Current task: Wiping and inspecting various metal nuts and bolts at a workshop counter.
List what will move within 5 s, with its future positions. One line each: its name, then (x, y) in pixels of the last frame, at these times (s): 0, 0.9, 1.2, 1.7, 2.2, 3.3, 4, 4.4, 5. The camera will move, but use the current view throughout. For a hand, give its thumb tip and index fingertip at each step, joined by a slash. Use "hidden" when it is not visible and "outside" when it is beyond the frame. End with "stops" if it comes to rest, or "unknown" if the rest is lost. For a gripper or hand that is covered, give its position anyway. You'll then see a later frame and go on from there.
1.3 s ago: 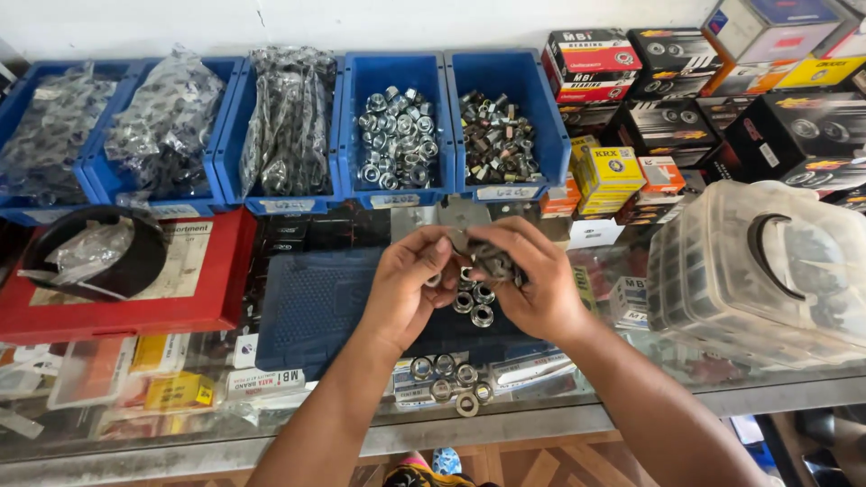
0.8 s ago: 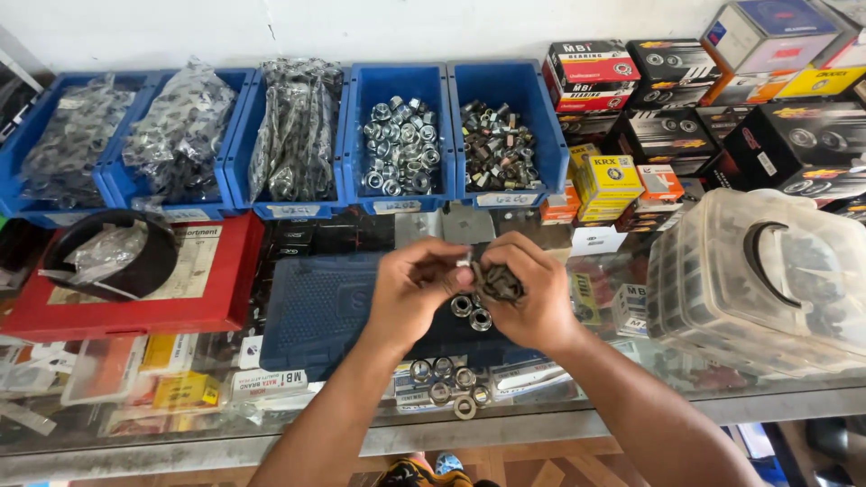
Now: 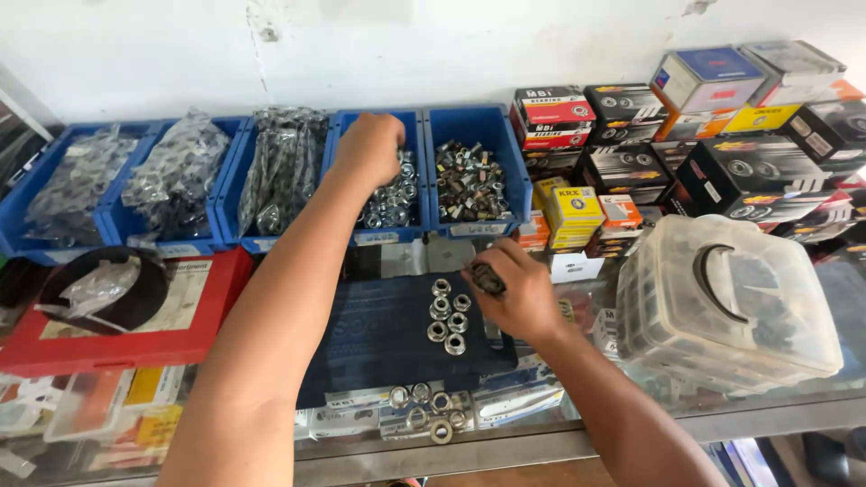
dark metal threaded part: (486, 279) (481, 310) (475, 315) (476, 311) (499, 286) (502, 271) (418, 295) (425, 282) (434, 286)
silver flange nut: hidden (436, 296) (442, 300) (417, 257) (394, 217) hidden hidden hidden hidden
left hand: (390, 157)/(401, 150) (438, 299)/(441, 288) (446, 303)/(452, 295) (448, 304)/(456, 308) (406, 225)/(402, 209) (421, 323)/(431, 308) (404, 310)/(390, 303) (390, 303)/(382, 294) (389, 302)/(391, 284)
right hand: (465, 271)/(472, 262) (452, 301)/(452, 295) (471, 303)/(459, 303) (453, 316)/(447, 301) (486, 277)/(476, 266) (490, 266)/(482, 257) (392, 305)/(395, 297) (402, 304)/(403, 282) (405, 302)/(409, 290)

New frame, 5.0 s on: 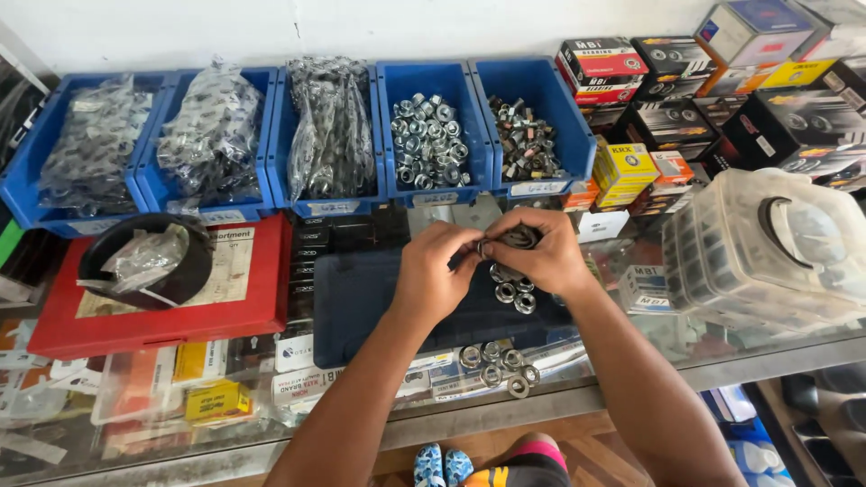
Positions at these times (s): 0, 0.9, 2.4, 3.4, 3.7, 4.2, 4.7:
dark metal threaded part: (518, 238) (580, 205) (543, 218) (508, 256) (535, 221) (507, 237) (509, 237)
silver flange nut: (483, 249) (454, 220) hidden hidden hidden hidden hidden
silver flange nut: hidden hidden hidden (488, 245) (478, 237) (480, 219) (465, 208)
left hand: (475, 254)/(483, 236) (459, 232)/(456, 216) (481, 268)/(492, 249) (486, 258)/(483, 235) (482, 252)/(479, 228) (492, 248)/(474, 201) (490, 246)/(479, 217)
right hand: (487, 255)/(492, 242) (558, 199)/(558, 193) (518, 219)/(520, 211) (498, 241)/(489, 228) (511, 208)/(535, 196) (504, 227)/(490, 217) (484, 244)/(486, 224)

